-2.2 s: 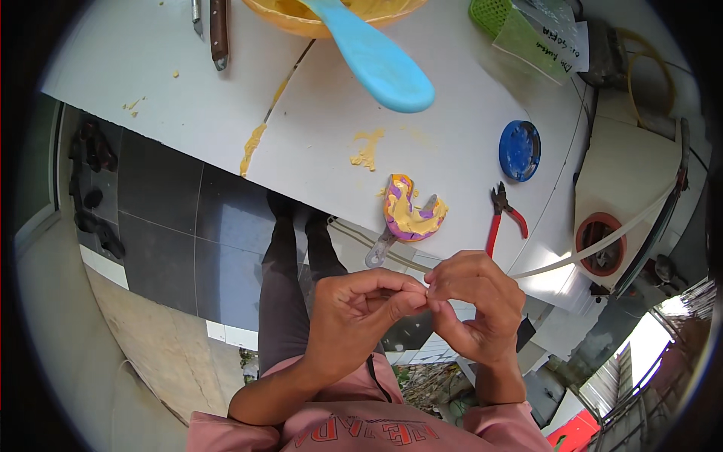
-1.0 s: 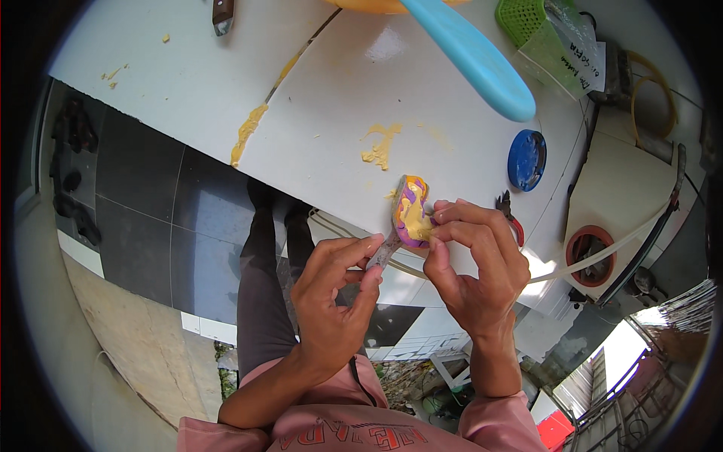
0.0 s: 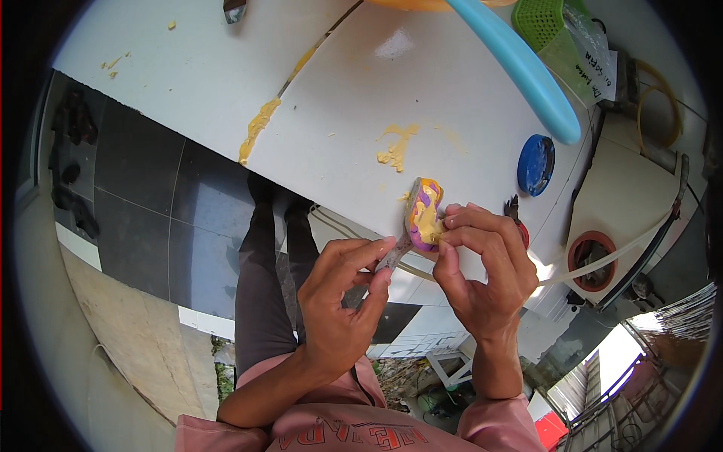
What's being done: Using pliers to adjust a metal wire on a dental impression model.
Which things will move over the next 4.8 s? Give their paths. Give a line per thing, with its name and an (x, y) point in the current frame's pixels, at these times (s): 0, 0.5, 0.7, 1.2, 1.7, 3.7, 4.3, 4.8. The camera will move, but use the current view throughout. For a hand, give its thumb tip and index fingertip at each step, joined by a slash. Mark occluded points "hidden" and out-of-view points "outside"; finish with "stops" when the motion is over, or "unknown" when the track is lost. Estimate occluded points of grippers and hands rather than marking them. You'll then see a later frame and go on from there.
short metal wire piece: hidden hidden hidden hidden (453, 239) (434, 238) stops

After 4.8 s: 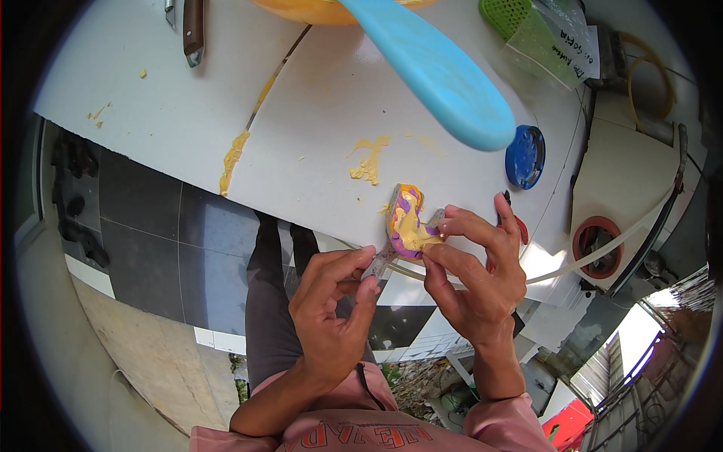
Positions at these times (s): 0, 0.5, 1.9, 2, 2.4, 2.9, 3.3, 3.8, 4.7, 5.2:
red-handled cutting pliers: (511, 208) (511, 208) (488, 164) (486, 166) (489, 160) (495, 165) (573, 205) (600, 321) (561, 392) (547, 397)
short metal wire piece: hidden hidden hidden hidden hidden hidden (588, 172) (635, 315) (576, 415) (568, 414)
right hand: (430, 258)/(430, 251) (499, 253)/(520, 233) (513, 156)/(479, 171) (508, 158)/(476, 174) (503, 162)/(479, 183) (494, 157)/(484, 195) (578, 217)/(578, 210) (599, 333)/(619, 319) (542, 420)/(562, 401) (523, 447)/(531, 408)

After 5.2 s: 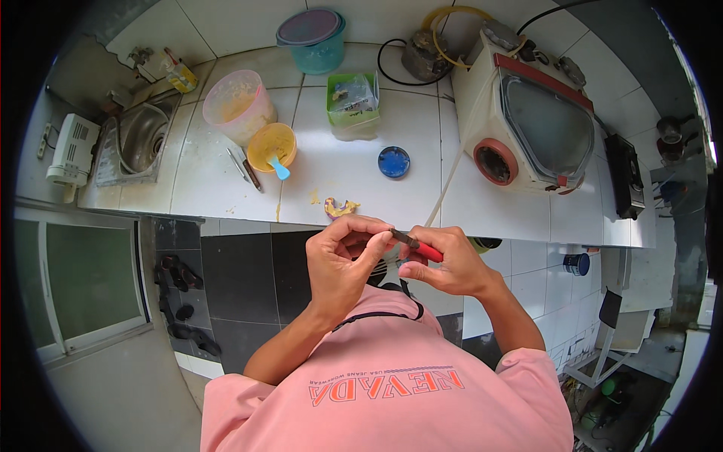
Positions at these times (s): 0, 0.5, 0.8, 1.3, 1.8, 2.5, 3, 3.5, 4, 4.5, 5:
red-handled cutting pliers: (413, 244) (388, 192) stops
short metal wire piece: (391, 231) (373, 247) (366, 254) (370, 254) (359, 220) stops
left hand: (388, 236)/(386, 228) (353, 227)/(358, 227) (361, 255)/(364, 255) (368, 260)/(370, 256) (385, 250)/(380, 236) stops
right hand: (398, 274)/(409, 256) (391, 203)/(398, 188) (372, 253)/(368, 241) (373, 257)/(369, 246) (360, 224)/(360, 217) (358, 224)/(357, 217) (358, 223)/(356, 217) (360, 223)/(356, 216) (361, 226)/(356, 216) stops

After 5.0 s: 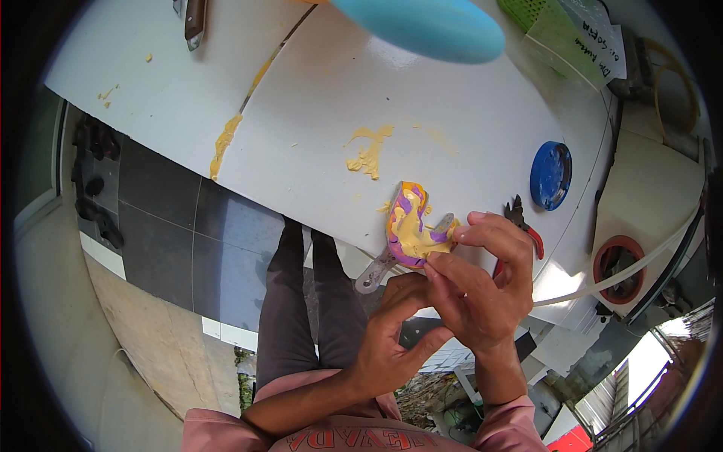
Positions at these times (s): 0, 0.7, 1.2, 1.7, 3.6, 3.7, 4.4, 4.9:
right hand: (427, 270)/(438, 256) (430, 265)/(444, 257) (435, 262)/(448, 254) (441, 260)/(444, 254) (437, 269)/(443, 261) (436, 268)/(442, 260) (436, 269)/(443, 261) (430, 274)/(439, 263)

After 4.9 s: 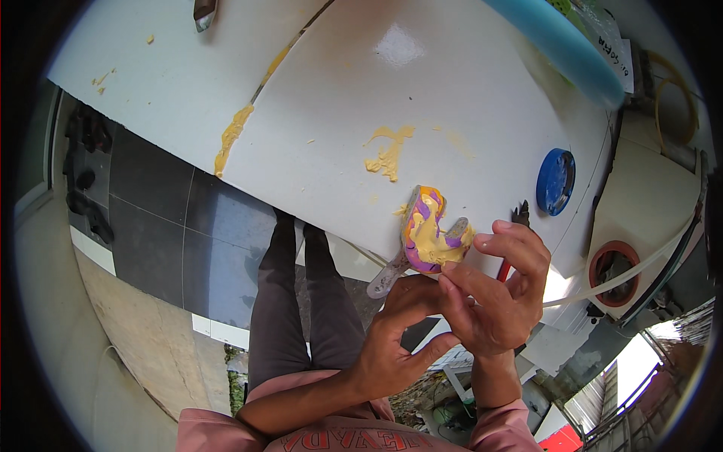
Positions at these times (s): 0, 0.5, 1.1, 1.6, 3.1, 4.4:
red-handled cutting pliers: (521, 216) (521, 216) (521, 216) (565, 202) (557, 219) (477, 318)
left hand: (456, 340)/(455, 300) (457, 338)/(454, 298) (473, 356)/(498, 322) (539, 139)/(540, 124) (558, 95)/(537, 94) (336, 303)/(310, 271)
right hand: (437, 277)/(449, 267) (439, 277)/(448, 267) (475, 278)/(523, 225) (530, 221)/(549, 203) (507, 227)/(545, 207) (446, 326)/(444, 271)

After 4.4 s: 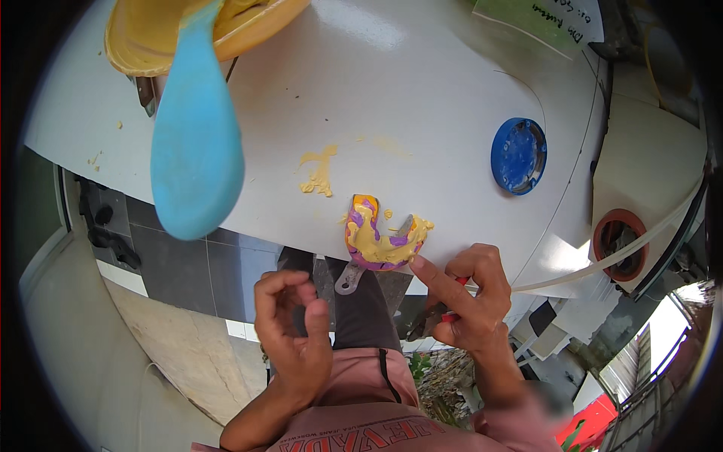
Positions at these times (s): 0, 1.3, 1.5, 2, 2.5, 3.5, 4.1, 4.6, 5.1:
red-handled cutting pliers: (443, 307) (579, 209) (527, 163) (519, 118) (517, 111) (532, 111) (541, 124) (544, 228) (530, 269)
long curved thin metal wire: (534, 96) (534, 96) (534, 96) (543, 100) (547, 100) (550, 97) (560, 92) (582, 105) (582, 105)
short metal wire piece: hidden hidden hidden hidden hidden hidden hidden (548, 190) (509, 233)
left hand: (320, 298)/(296, 272) (451, 102)/(453, 70) (468, 83)/(466, 62) (480, 82)/(475, 81) (490, 88)/(485, 83) (508, 77)/(496, 74) (526, 83)/(514, 79) (528, 182)/(518, 165) (517, 263)/(520, 232)
right hand: (430, 312)/(415, 262) (570, 209)/(533, 188) (530, 153)/(481, 163) (515, 125)/(485, 154) (508, 125)/(489, 163) (521, 102)/(494, 152) (500, 113)/(508, 164) (502, 213)/(523, 207) (486, 250)/(513, 238)

